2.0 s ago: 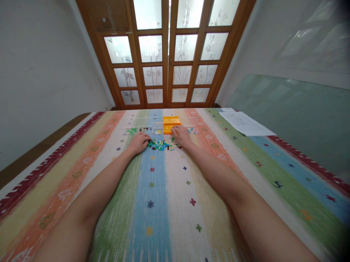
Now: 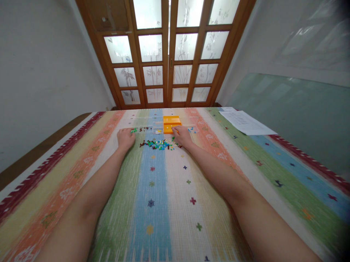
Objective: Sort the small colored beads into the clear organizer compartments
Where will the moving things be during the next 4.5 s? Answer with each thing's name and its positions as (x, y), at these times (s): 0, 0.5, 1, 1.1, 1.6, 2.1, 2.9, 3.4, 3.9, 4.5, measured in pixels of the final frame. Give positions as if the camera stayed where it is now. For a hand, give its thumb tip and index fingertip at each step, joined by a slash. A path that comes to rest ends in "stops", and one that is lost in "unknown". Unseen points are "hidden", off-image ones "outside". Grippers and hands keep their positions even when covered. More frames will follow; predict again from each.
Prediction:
small dark bead: hidden hidden hidden (144, 143) (145, 142) (141, 132) (140, 130) (140, 130) (143, 130) hidden
left hand: (133, 134)/(134, 130) (138, 135)/(140, 132) (143, 144)/(145, 143) (143, 144)/(145, 144) (144, 144)/(145, 144) (142, 136)/(142, 135) (140, 132)/(141, 131) (140, 134)/(141, 131) (142, 133)/(144, 131) (141, 134)/(144, 131)

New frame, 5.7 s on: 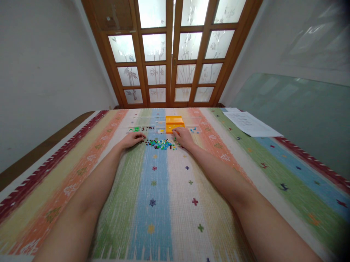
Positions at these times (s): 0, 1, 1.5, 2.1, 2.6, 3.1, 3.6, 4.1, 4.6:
small dark bead: (144, 138) (141, 137) (144, 130) (146, 131) hidden hidden hidden hidden hidden
small green bead: hidden hidden hidden hidden (150, 139) (147, 133) (132, 128) (132, 128) hidden
left hand: (145, 140)/(146, 139) (142, 140)/(142, 141) (145, 132)/(145, 132) (145, 134)/(147, 133) (149, 140)/(149, 141) (146, 136)/(146, 136) (132, 129)/(132, 128) (132, 128)/(132, 127) (149, 139)/(150, 139)

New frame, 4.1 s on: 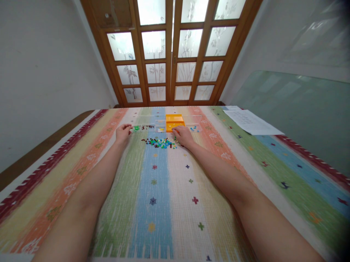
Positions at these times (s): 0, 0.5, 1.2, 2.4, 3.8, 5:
small green bead: hidden hidden (150, 137) (133, 126) hidden hidden
left hand: (132, 127)/(132, 126) (149, 138)/(150, 138) (150, 137)/(150, 139) (133, 127)/(134, 126) (143, 129)/(143, 127) (148, 136)/(151, 135)

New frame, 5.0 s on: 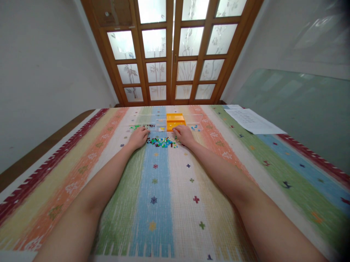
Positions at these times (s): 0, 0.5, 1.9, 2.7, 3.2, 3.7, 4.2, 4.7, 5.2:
left hand: (148, 135)/(152, 134) (152, 136)/(152, 136) (150, 132)/(151, 127) (144, 132)/(144, 129) (144, 132)/(144, 130) (143, 133)/(144, 129) (145, 132)/(146, 128) (150, 135)/(152, 132) unknown
right hand: (174, 130)/(173, 131) (174, 130)/(173, 132) (174, 130)/(173, 132) (183, 130)/(182, 129) (183, 129)/(182, 129) (191, 130)/(189, 129) (182, 132)/(180, 132) (176, 136)/(175, 136) (177, 136)/(176, 136)

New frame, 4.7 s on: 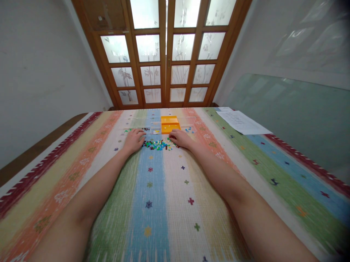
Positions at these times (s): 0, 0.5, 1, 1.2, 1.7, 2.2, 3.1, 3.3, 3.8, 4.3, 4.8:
small yellow bead: hidden hidden hidden hidden hidden (163, 139) (159, 126) (156, 124) hidden hidden hidden
small white bead: hidden hidden hidden hidden hidden hidden hidden hidden hidden (156, 140) (170, 124)
right hand: (170, 138)/(170, 139) (172, 138)/(170, 139) (166, 139)/(164, 139) (164, 141)/(161, 141) (164, 141)/(162, 142) (164, 141)/(162, 141) (160, 128)/(159, 129) (159, 127)/(156, 125) (158, 141)/(156, 141) (157, 141)/(156, 142) (171, 126)/(170, 126)

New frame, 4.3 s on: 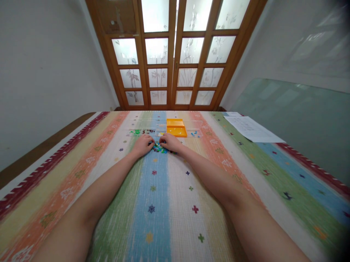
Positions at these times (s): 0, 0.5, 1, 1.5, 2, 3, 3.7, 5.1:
small white bead: (160, 143) (176, 127) hidden hidden hidden hidden hidden hidden
small white bead: hidden hidden hidden hidden hidden (162, 141) (176, 128) hidden
right hand: (161, 144)/(160, 144) (176, 130)/(175, 129) (167, 138)/(165, 139) (162, 144)/(162, 144) (165, 138)/(164, 138) (163, 143)/(160, 145) (177, 128)/(175, 130) (166, 141)/(165, 142)

